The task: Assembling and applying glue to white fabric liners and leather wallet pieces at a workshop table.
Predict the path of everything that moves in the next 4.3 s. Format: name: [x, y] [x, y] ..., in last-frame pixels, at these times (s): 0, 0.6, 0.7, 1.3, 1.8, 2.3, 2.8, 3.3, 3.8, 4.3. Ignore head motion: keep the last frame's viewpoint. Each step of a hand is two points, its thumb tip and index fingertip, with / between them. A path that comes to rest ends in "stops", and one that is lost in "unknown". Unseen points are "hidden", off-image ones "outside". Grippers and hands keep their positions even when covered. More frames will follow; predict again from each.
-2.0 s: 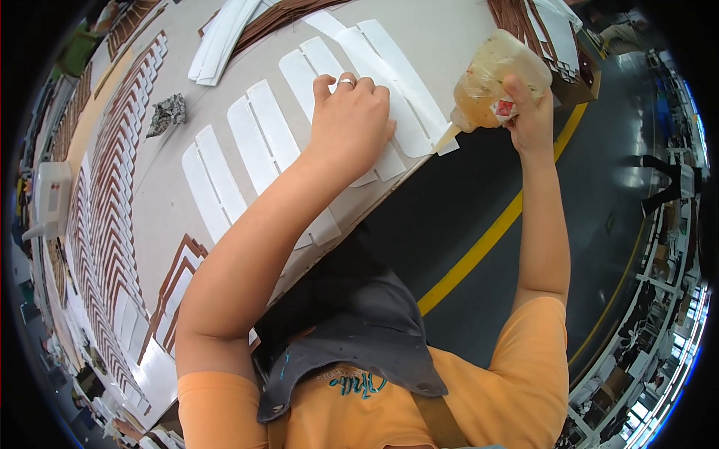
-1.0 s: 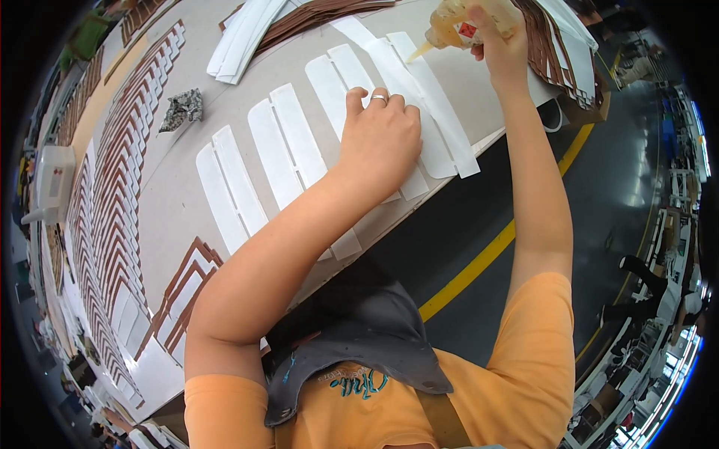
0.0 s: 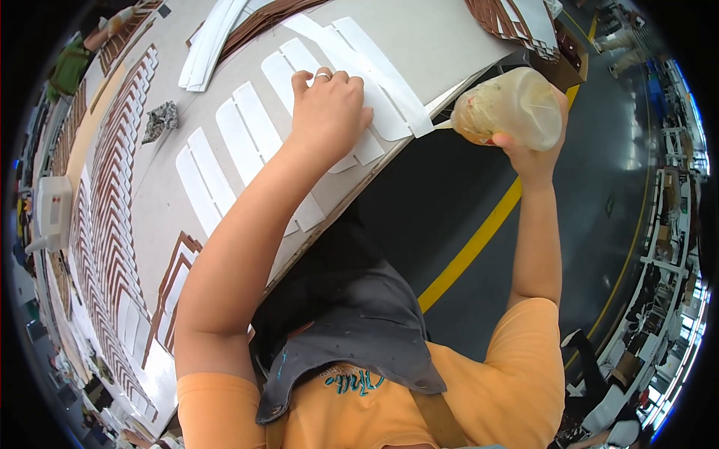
plastic glue squeeze bottle: [509, 109] outside outside outside [471, 30] [509, 89] [445, 47] [413, 34] [420, 41] [420, 41]
white slotted fabric liner: [206, 182] [206, 182] [206, 182] [206, 182] [206, 182] [206, 182] [206, 182] [218, 198] [155, 286] [200, 336]
left hand: [363, 110]/[348, 97] [367, 113]/[353, 102] [366, 114]/[352, 103] [369, 114]/[357, 101] [361, 110]/[359, 95] [362, 105]/[354, 90] [270, 164]/[252, 149] [245, 250]/[241, 241] [142, 333]/[124, 313] [212, 369]/[203, 374]
right hand: [479, 142]/[528, 85] outside outside outside [467, 20]/[475, 15] [510, 82]/[519, 70] [426, 33]/[452, 7] [397, 72]/[408, 45] [207, 211]/[217, 186] [258, 279]/[244, 275]

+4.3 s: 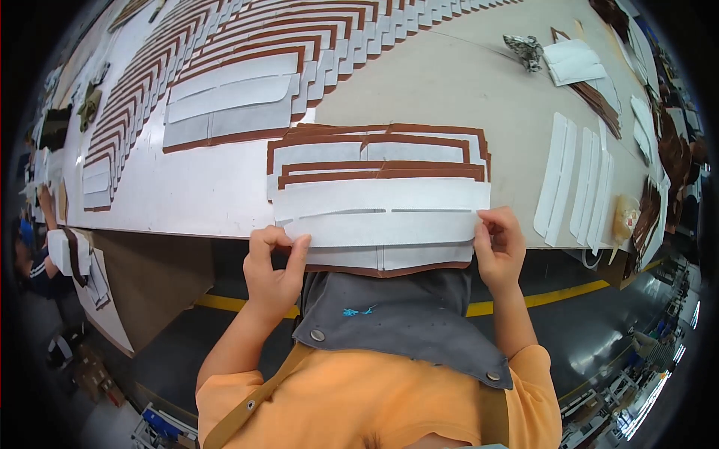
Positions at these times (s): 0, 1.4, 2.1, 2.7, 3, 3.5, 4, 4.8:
white slotted fabric liner: [382, 212] [379, 211] [381, 204] [380, 208] [379, 207] [379, 205] [378, 206] [216, 111]
brown leather wallet panel with white backing: [382, 232] [382, 232] [382, 232] [382, 232] [382, 232] [380, 220] [380, 220] [218, 125]
left hand: [304, 242]/[286, 239] [298, 234]/[308, 209] [298, 225]/[306, 201] [361, 247]/[370, 205] [352, 251]/[351, 204] [329, 228]/[325, 214] [321, 219]/[313, 195] [156, 112]/[143, 102]
right hand: [477, 225]/[481, 215] [472, 225]/[462, 198] [467, 216]/[462, 186] [407, 222]/[398, 181] [425, 212]/[418, 174] [412, 174]/[413, 161] [413, 176]/[418, 170] [295, 76]/[296, 68]

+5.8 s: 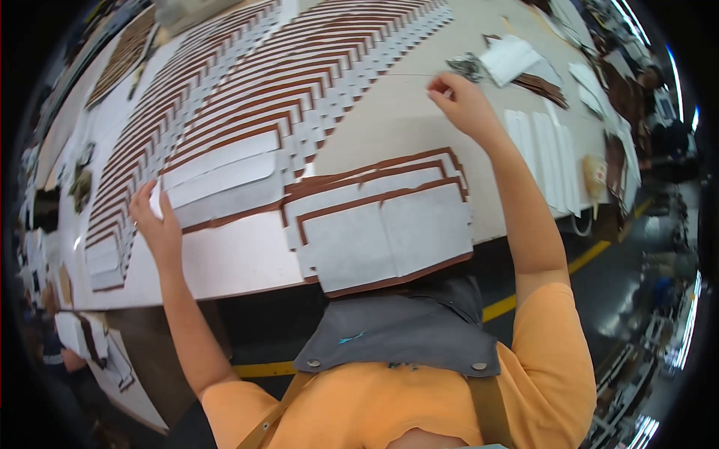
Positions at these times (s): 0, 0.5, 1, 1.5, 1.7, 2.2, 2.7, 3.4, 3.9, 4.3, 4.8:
white slotted fabric liner: [521, 140] [523, 174] [536, 100] [444, 181] [409, 199] [420, 257] [397, 245] [395, 232] [398, 233] [394, 230] [396, 224]
left hand: [160, 195]/[152, 183] [369, 233]/[373, 209] [407, 258]/[403, 229] [353, 229]/[352, 219] [339, 252]/[327, 235] [349, 301]/[336, 296] [325, 293]/[296, 291] [334, 276]/[330, 248] [343, 274]/[340, 244] [328, 273]/[327, 248] [327, 263]/[323, 246]
right hand: [430, 96]/[432, 91] [512, 128]/[516, 127] [557, 120]/[559, 107] [515, 182]/[508, 164] [514, 199]/[511, 197] [470, 198]/[483, 182] [476, 244]/[489, 228] [473, 236]/[463, 219] [479, 236]/[467, 218] [470, 236]/[459, 214] [476, 214]/[468, 195]

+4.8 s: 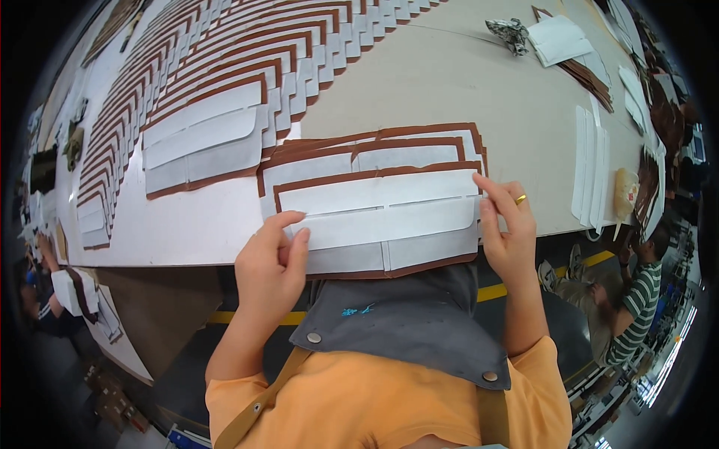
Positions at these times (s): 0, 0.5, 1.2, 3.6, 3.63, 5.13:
white slotted fabric liner: [383, 208] [379, 209] [383, 210] [201, 143] [202, 141] [187, 144]
white slotted fabric liner: [583, 165] [583, 165] [583, 165] [583, 165] [583, 165] [618, 128]
brown leather wallet panel with white backing: [384, 222] [384, 222] [385, 225] [203, 153] [204, 151] [190, 158]
left hand: [302, 239]/[299, 219] [365, 248]/[367, 210] [369, 249]/[377, 207] [198, 129]/[197, 119] [200, 129]/[198, 120] [352, 167]/[334, 129]
right hand: [484, 204]/[478, 180] [410, 219]/[392, 188] [403, 180]/[404, 168] [237, 104]/[234, 99] [242, 99]/[240, 94] [610, 92]/[594, 71]

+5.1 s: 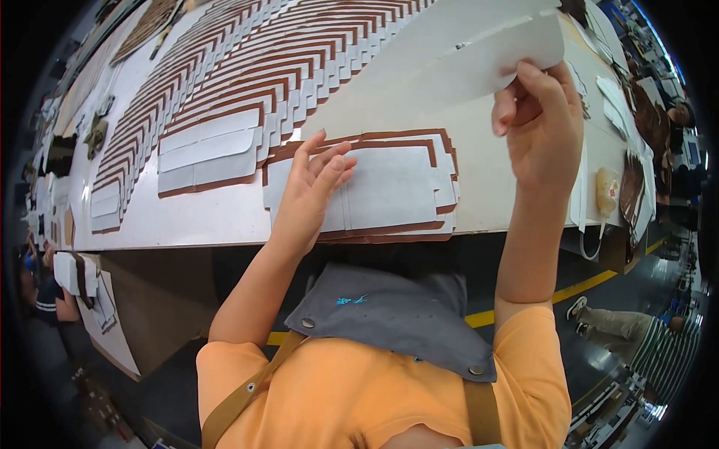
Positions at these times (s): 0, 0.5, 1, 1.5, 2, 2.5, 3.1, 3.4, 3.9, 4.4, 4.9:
white slotted fabric liner: [472, 54] [349, 141] [354, 182] [360, 185] [355, 185] [350, 176] [351, 179] [348, 181] [348, 177] [348, 176] [336, 174]
brown leather wallet panel with white backing: [357, 189] [357, 189] [357, 189] [357, 189] [357, 189] [357, 189] [357, 189] [357, 189] [346, 190] [346, 189] [332, 189]
left hand: [341, 161]/[330, 135] [275, 189]/[240, 159] [281, 212]/[287, 190] [287, 212]/[293, 190] [281, 215]/[291, 189] [278, 207]/[285, 187] [349, 222]/[353, 183] [350, 226]/[349, 186] [326, 213]/[317, 179] [277, 173]/[263, 148] [276, 164]/[259, 138]
right hand: [531, 66]/[518, 55] [464, 143]/[471, 124] [434, 200]/[430, 178] [438, 205]/[429, 184] [433, 205]/[425, 179] [445, 177]/[435, 156] [387, 193]/[365, 171] [383, 196]/[362, 172] [402, 156]/[404, 149] [413, 162]/[411, 149] [438, 178]/[438, 143]

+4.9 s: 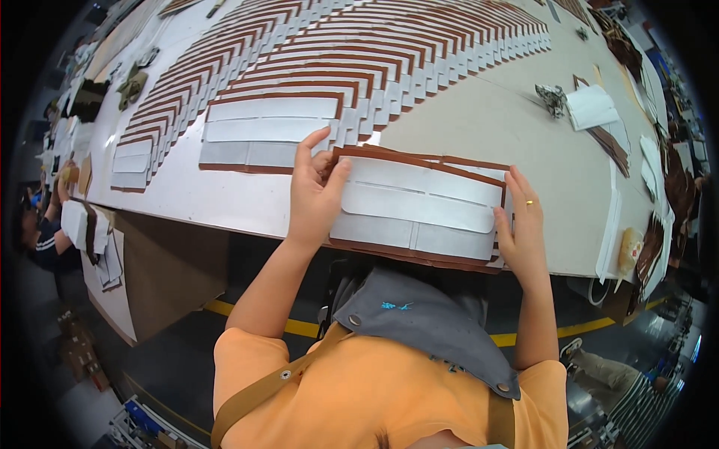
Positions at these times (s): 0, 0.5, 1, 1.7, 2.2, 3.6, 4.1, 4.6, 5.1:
white slotted fabric liner: [419, 193] [262, 145] [251, 132] [255, 129] [229, 127] stops
brown leather wallet panel with white backing: [416, 209] [262, 159] [250, 147] [251, 145] [224, 141] stops
left hand: [347, 163]/[332, 131] [200, 123]/[186, 109] [205, 115]/[193, 105] [269, 133]/[261, 119] [297, 113]/[300, 100] [341, 68]/[349, 61] [356, 55]/[355, 56] [373, 38]/[374, 40] [380, 22]/[382, 25]
right hand: [496, 211]/[504, 178] [349, 128]/[348, 120] [329, 116]/[333, 99] [365, 105]/[362, 101] [548, 164]/[543, 157] [546, 181]/[541, 175] [545, 182]/[540, 176] stops

